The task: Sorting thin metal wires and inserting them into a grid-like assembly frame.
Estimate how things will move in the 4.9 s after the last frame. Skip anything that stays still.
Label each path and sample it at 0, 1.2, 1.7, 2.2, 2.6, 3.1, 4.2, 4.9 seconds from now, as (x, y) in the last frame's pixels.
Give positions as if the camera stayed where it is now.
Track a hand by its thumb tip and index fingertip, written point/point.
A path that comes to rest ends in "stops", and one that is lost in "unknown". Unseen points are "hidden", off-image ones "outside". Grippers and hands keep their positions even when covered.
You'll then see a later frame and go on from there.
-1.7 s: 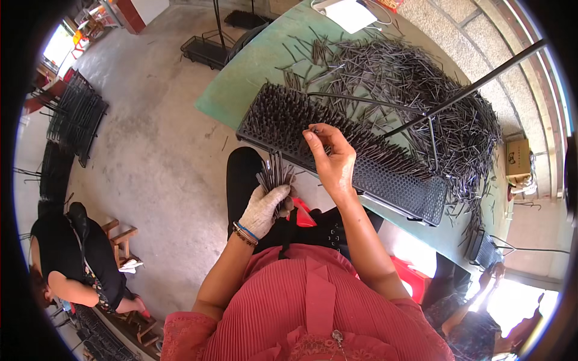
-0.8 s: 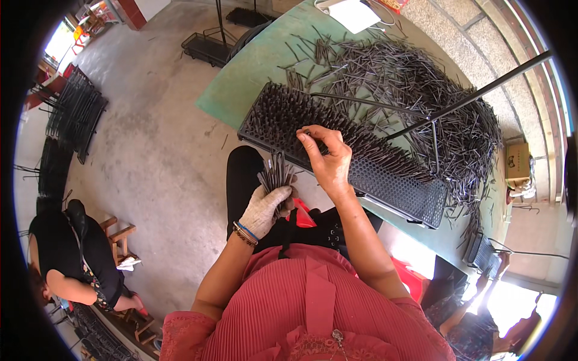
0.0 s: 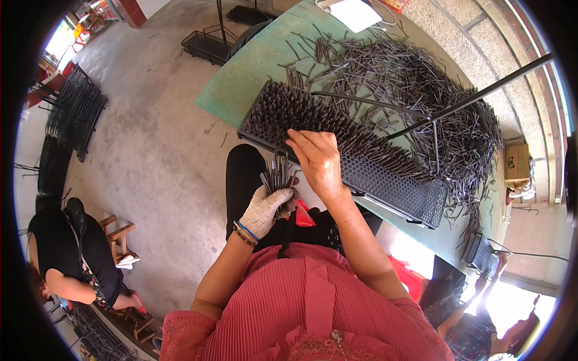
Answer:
bundle of thin dark metal wires: (277, 179) (281, 176) (284, 179) (291, 184) (291, 184) (313, 185) (333, 186) (333, 186)
left hand: (288, 190)/(295, 183) (293, 189)/(299, 183) (292, 189)/(297, 188) (298, 197)/(302, 195) (299, 200)/(304, 197) (323, 197)/(328, 197) (342, 195)/(344, 192) (341, 196)/(343, 193)
right hand: (291, 144)/(293, 133) (321, 137)/(322, 129) (311, 142)/(313, 134) (307, 146)/(309, 130) (312, 148)/(314, 139) (329, 180)/(330, 178) (382, 151)/(389, 147) (369, 151)/(376, 145)

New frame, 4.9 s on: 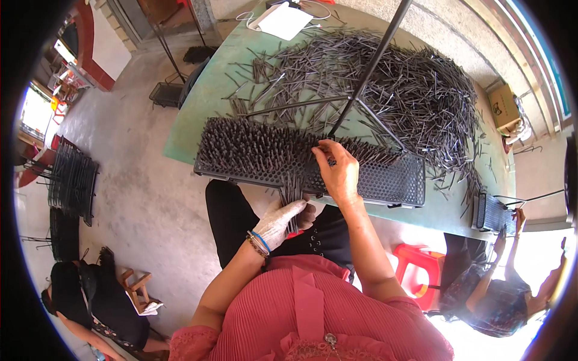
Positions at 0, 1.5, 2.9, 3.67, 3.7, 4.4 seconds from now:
bundle of thin dark metal wires: (292, 195) (295, 193) (287, 192) (288, 194) (288, 195) (279, 195)
left hand: (301, 202)/(306, 199) (304, 199)/(310, 201) (295, 199)/(301, 199) (293, 202)/(299, 199) (293, 202)/(299, 199) (287, 198)/(295, 197)
right hand: (316, 151)/(321, 143) (313, 148)/(316, 138) (313, 147)/(315, 143) (299, 161)/(299, 152) (298, 161)/(298, 151) (303, 170)/(303, 168)

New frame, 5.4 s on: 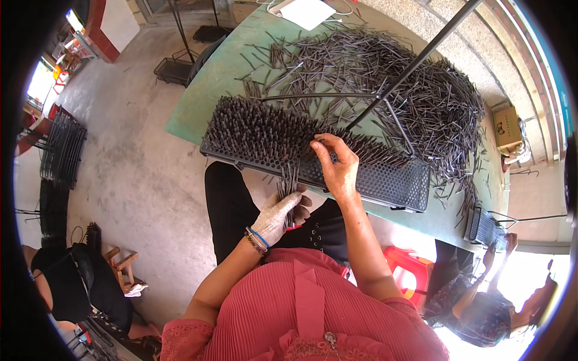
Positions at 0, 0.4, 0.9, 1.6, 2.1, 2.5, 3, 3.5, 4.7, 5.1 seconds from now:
right hand: (314, 145)/(319, 137) (317, 146)/(320, 138) (311, 147)/(311, 141) (304, 154)/(304, 142) (304, 154)/(303, 143) (308, 151)/(305, 138) (301, 182)/(306, 175) (327, 147)/(333, 142) (317, 162)/(319, 152) (317, 157)/(318, 147)

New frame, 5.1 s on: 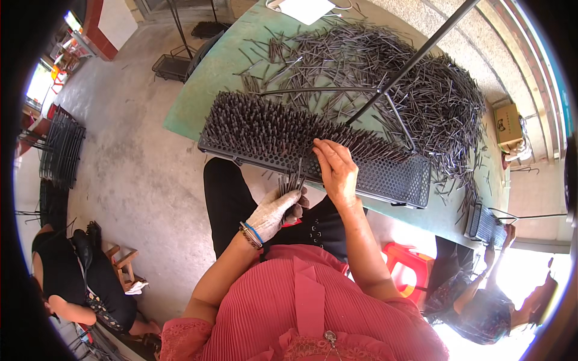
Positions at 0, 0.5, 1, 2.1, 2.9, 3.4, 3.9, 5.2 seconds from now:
right hand: (317, 152)/(318, 142) (316, 152)/(317, 141) (314, 153)/(314, 141) (313, 141)/(316, 134) (313, 143)/(316, 137) (298, 156)/(297, 143) (305, 152)/(297, 137) (311, 151)/(302, 135)

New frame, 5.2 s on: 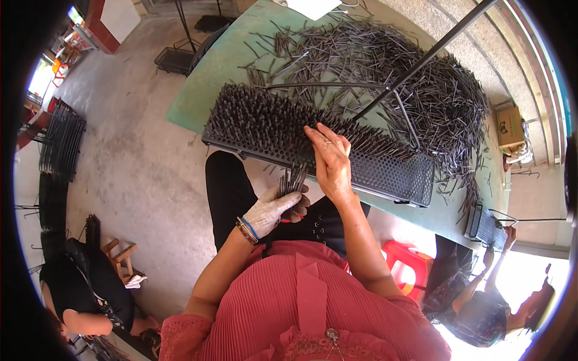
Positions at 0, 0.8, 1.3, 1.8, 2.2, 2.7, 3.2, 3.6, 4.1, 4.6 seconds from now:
bundle of thin dark metal wires: (292, 184) (291, 183) (292, 184) (271, 179) (278, 182) (278, 181) (278, 182) (280, 182) (288, 188) (295, 188)
left hand: (297, 193)/(305, 192) (296, 192)/(305, 191) (300, 191)/(308, 189) (282, 182)/(289, 181) (287, 189)/(295, 189) (286, 186)/(296, 187) (286, 187)/(295, 188) (289, 188)/(297, 187) (295, 197)/(304, 195) (303, 196)/(314, 195)
right hand: (317, 146)/(309, 130) (316, 150)/(306, 133) (303, 174)/(306, 167) (325, 157)/(325, 150) (310, 137)/(311, 129) (295, 151)/(294, 140) (295, 150)/(294, 138) (298, 150)/(298, 141) (297, 149)/(295, 139) (302, 174)/(301, 173)

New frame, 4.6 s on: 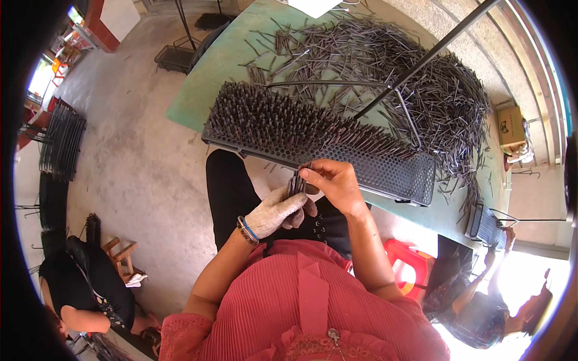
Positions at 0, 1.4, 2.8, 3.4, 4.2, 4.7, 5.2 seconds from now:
bundle of thin dark metal wires: (296, 187) (286, 185) (288, 187) (284, 184) stops
left hand: (304, 195)/(314, 194) (295, 192)/(299, 183) (297, 193)/(302, 189) (292, 185)/(301, 185) (286, 190)/(297, 185) stops
right hand: (303, 173)/(302, 172) (309, 152)/(313, 141) (308, 152)/(309, 140) (309, 163)/(314, 150) (297, 138)/(301, 130) (285, 146)/(286, 136) (279, 146)/(279, 136)

